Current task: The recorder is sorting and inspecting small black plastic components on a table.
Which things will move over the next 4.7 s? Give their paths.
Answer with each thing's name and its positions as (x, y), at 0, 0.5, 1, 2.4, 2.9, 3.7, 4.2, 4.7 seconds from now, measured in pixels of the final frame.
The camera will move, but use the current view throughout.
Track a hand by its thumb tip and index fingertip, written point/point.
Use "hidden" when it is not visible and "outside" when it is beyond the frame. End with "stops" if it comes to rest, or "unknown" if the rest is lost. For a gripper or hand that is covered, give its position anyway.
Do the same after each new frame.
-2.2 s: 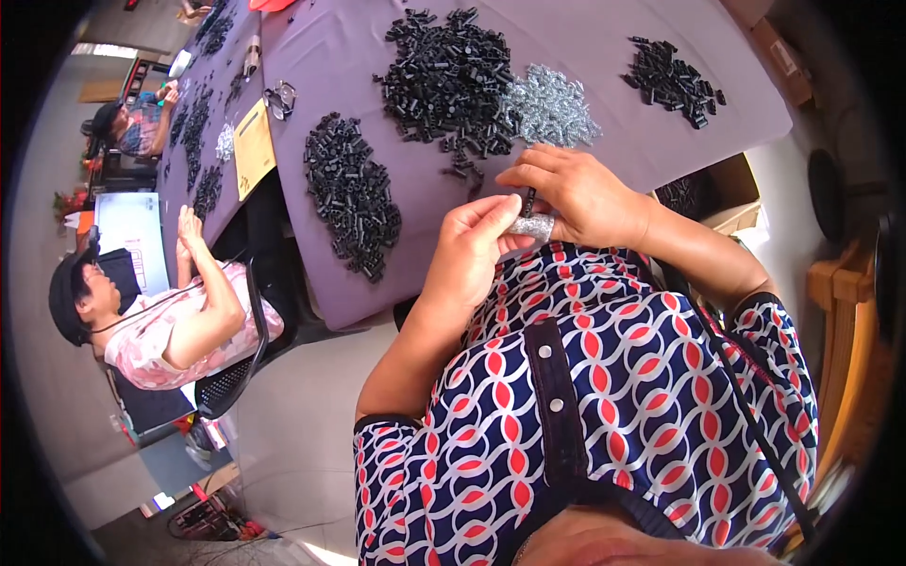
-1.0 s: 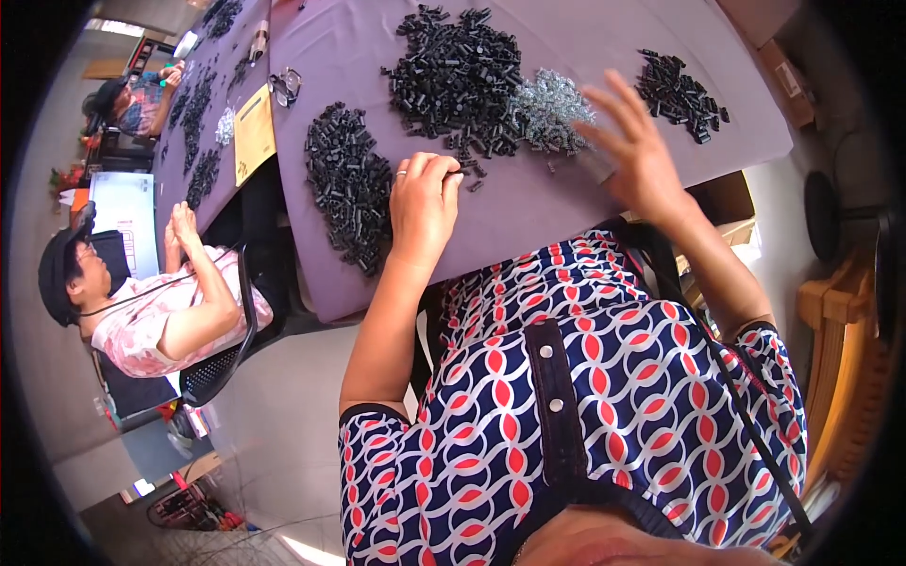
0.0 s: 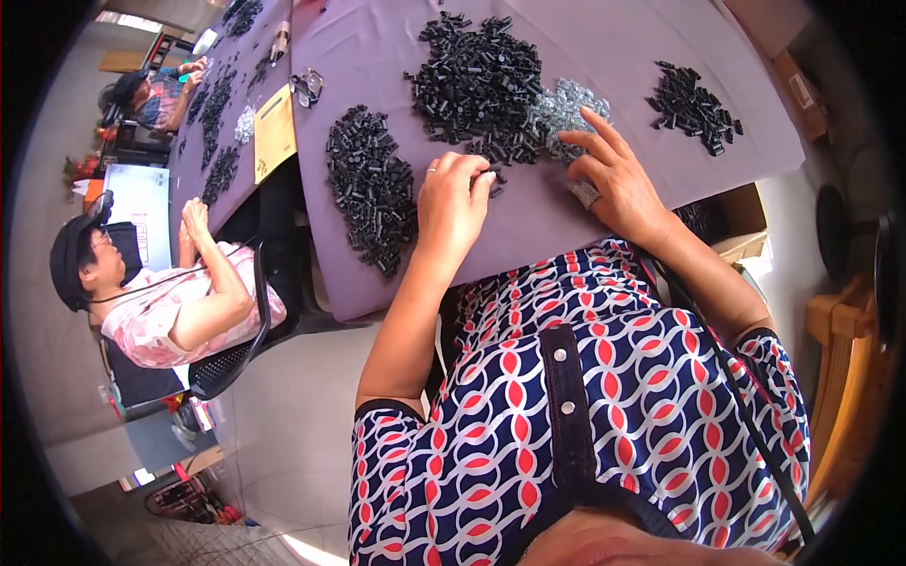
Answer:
small black plastic part: hidden hidden (516, 183) (491, 215) (465, 200) (530, 209) (532, 206) (534, 194)
left hand: (486, 175)/(482, 166) (499, 157)/(496, 149) (513, 190)/(515, 174) (486, 222)/(495, 213) (459, 203)/(466, 197) (521, 212)/(529, 206) (530, 213)/(530, 207) (525, 202)/(531, 196)
right hand: (599, 185)/(583, 175) (593, 190)/(584, 175) (583, 198)/(568, 179) (542, 202)/(526, 187) (518, 199)/(506, 189) (551, 206)/(540, 201) (547, 212)/(539, 205) (560, 223)/(537, 160)

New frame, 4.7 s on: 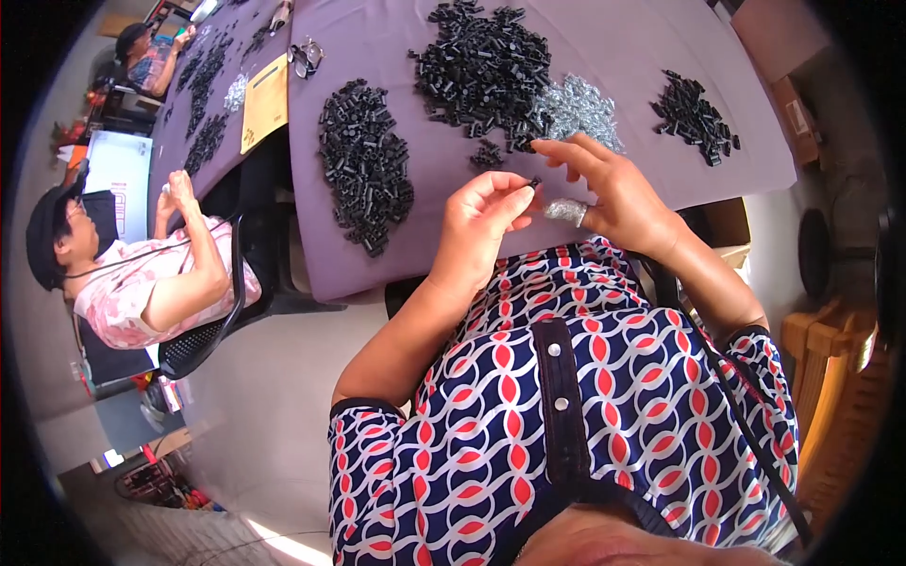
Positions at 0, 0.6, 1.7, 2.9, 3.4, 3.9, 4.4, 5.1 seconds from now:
left hand: (524, 191)/(530, 185) (541, 204)/(552, 211) (478, 173)/(473, 156) (477, 187)/(473, 179) (492, 162)/(494, 151) (470, 158)/(470, 144) (468, 141)/(464, 129) (478, 151)/(476, 139)
right hand: (558, 215)/(540, 150) (542, 223)/(558, 198) (666, 140)/(653, 109) (577, 179)/(562, 165) (574, 188)/(571, 175) stops

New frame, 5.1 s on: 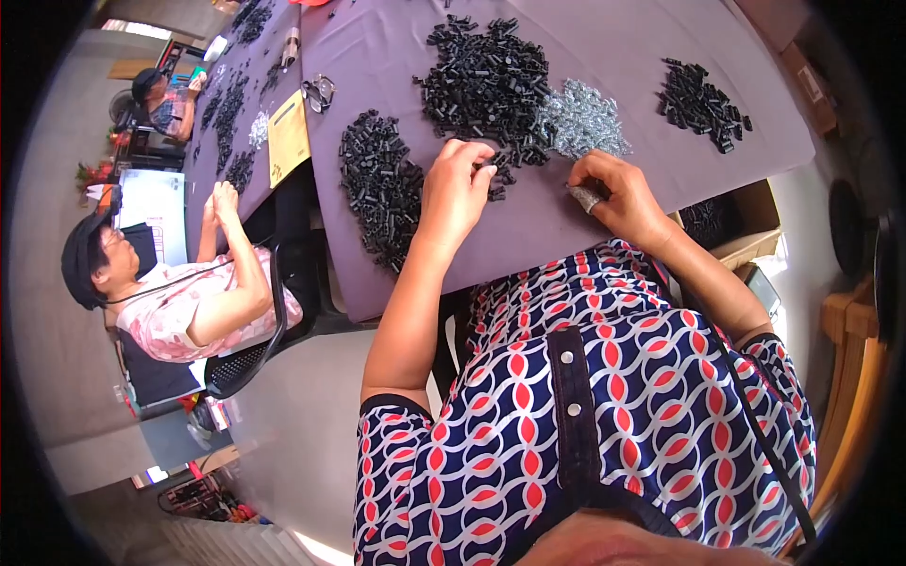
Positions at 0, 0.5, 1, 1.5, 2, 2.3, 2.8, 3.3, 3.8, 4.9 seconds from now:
small black plastic part: hidden hidden (525, 193) (540, 197) (549, 226) (549, 236) (520, 223) (492, 211) (495, 209) (544, 226)
left hand: (491, 168)/(488, 156) (501, 167)/(493, 157) (520, 199)/(526, 181) (522, 195)/(526, 186) (545, 234)/(545, 223) (547, 244)/(550, 229) (534, 260)/(541, 247) (487, 220)/(492, 212) (493, 217)/(496, 210) (529, 222)/(540, 222)
right hand: (584, 197)/(579, 182) (588, 196)/(580, 183) (599, 206)/(569, 184) (561, 209)/(556, 196) (578, 230)/(561, 213) (584, 241)/(556, 225) (547, 251)/(537, 229) (537, 153)/(521, 148) (536, 169)/(516, 155) (588, 223)/(554, 220)

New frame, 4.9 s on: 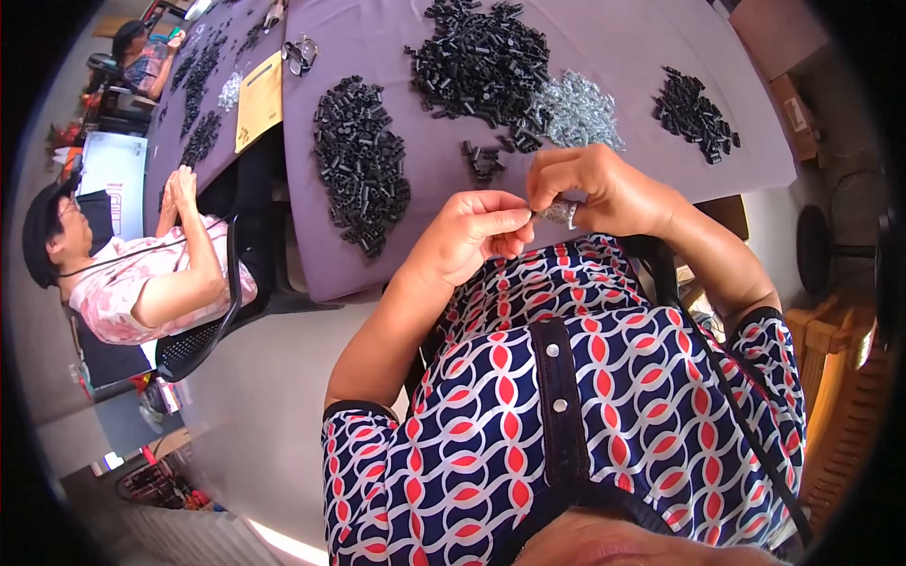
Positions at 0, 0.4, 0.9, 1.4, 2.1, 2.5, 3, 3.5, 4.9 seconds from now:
small black plastic part: (534, 212) (525, 181) (537, 196) hidden hidden hidden hidden hidden hidden
small black plastic part: hidden hidden hidden hidden hidden hidden hidden (459, 177) (533, 184)
left hand: (518, 208)/(527, 208) (517, 193)/(521, 183) (519, 186)/(530, 189) (535, 204)/(547, 213) (465, 159)/(474, 142) (466, 162)/(454, 152) (473, 182)/(454, 179) (457, 182)/(453, 175) (519, 183)/(529, 178)
right hand: (579, 214)/(547, 207) (549, 213)/(523, 148) (540, 217)/(538, 187) (543, 224)/(543, 198) (657, 124)/(666, 85) (593, 176)/(579, 128) (582, 201)/(579, 161) (603, 200)/(587, 164) (559, 201)/(550, 186)

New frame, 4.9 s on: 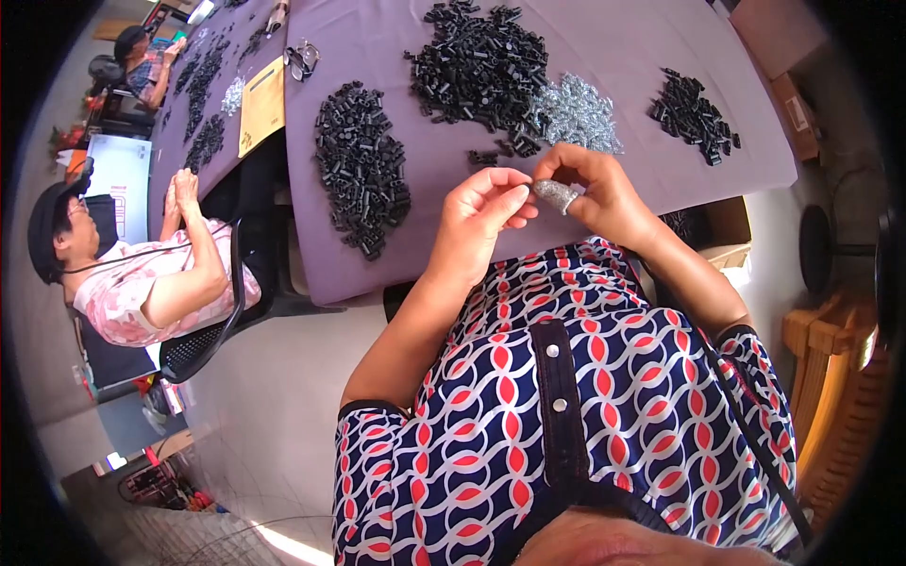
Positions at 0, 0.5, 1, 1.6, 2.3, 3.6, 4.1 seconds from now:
small black plastic part: (529, 187) (506, 179) (521, 190) (497, 192) (471, 194) (495, 189) (499, 192)
left hand: (515, 187)/(525, 181) (497, 176)/(509, 168) (506, 184)/(512, 183) (528, 262)/(537, 255) (465, 200)/(468, 191) (490, 196)/(493, 190) (497, 199)/(499, 194)
right hand: (555, 204)/(546, 189) (552, 198)/(548, 183) (545, 204)/(544, 189) (550, 265)/(544, 251) (503, 188)/(490, 177) (520, 198)/(506, 189) (533, 194)/(511, 182)

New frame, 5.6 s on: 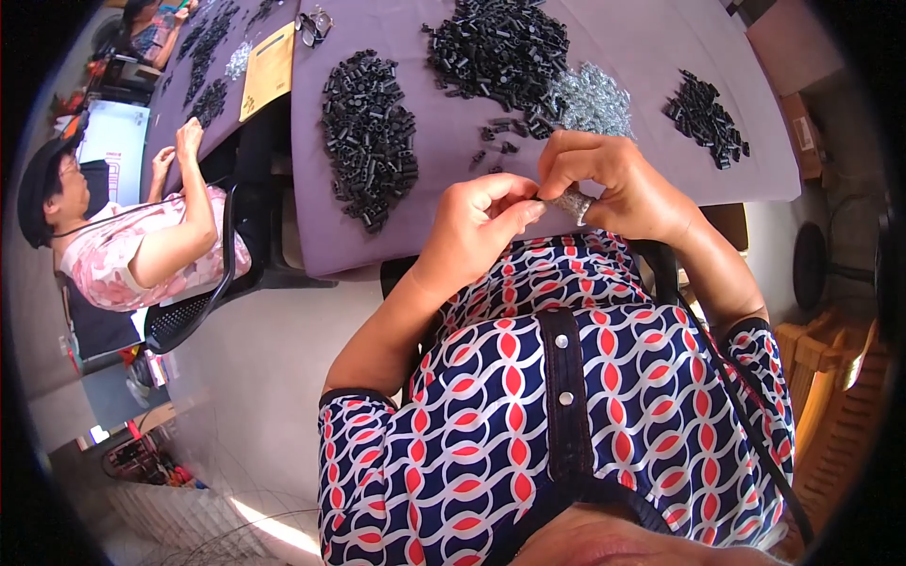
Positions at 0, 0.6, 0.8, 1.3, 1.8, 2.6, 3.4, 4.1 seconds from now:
left hand: (531, 206)/(536, 192) (542, 208)/(548, 198) (544, 209)/(547, 201) (541, 205)/(543, 193) (545, 216)/(556, 215) (545, 206)/(543, 187) (542, 204)/(551, 207) (542, 197)/(547, 195)
right hand: (593, 212)/(557, 195) (593, 206)/(554, 195) (588, 209)/(546, 187) (572, 187)/(564, 160) (563, 218)/(564, 194) (569, 200)/(574, 182) (570, 222)/(566, 195) (551, 217)/(561, 183)

